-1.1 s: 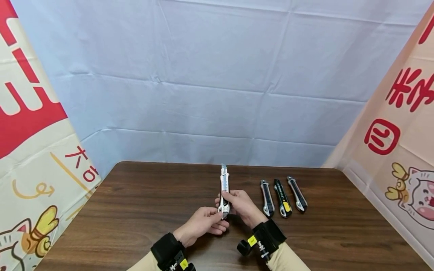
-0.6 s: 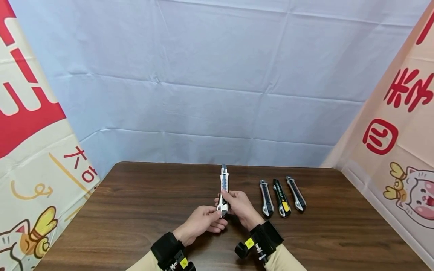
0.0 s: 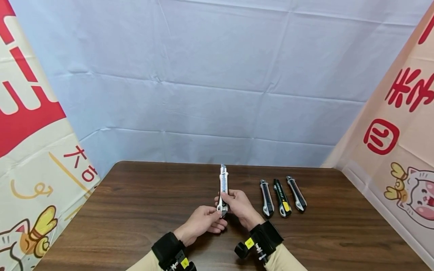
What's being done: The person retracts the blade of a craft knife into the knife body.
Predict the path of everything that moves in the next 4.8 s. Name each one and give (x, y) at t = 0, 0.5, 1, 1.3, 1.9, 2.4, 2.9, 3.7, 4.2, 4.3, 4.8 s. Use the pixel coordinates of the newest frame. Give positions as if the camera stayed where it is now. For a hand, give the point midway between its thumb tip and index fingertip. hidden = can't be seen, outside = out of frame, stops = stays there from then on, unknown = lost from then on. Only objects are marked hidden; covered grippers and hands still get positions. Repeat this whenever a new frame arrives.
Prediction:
silver and black craft knife: (223, 192) (223, 192) (223, 193) (222, 193) (223, 193) (222, 194) (221, 195) (224, 195) (231, 195) (233, 195) (243, 197)
right hand: (225, 194) (224, 196) (224, 196) (224, 195) (225, 196) (224, 198) (223, 199) (226, 198) (235, 197) (239, 196) (247, 198)

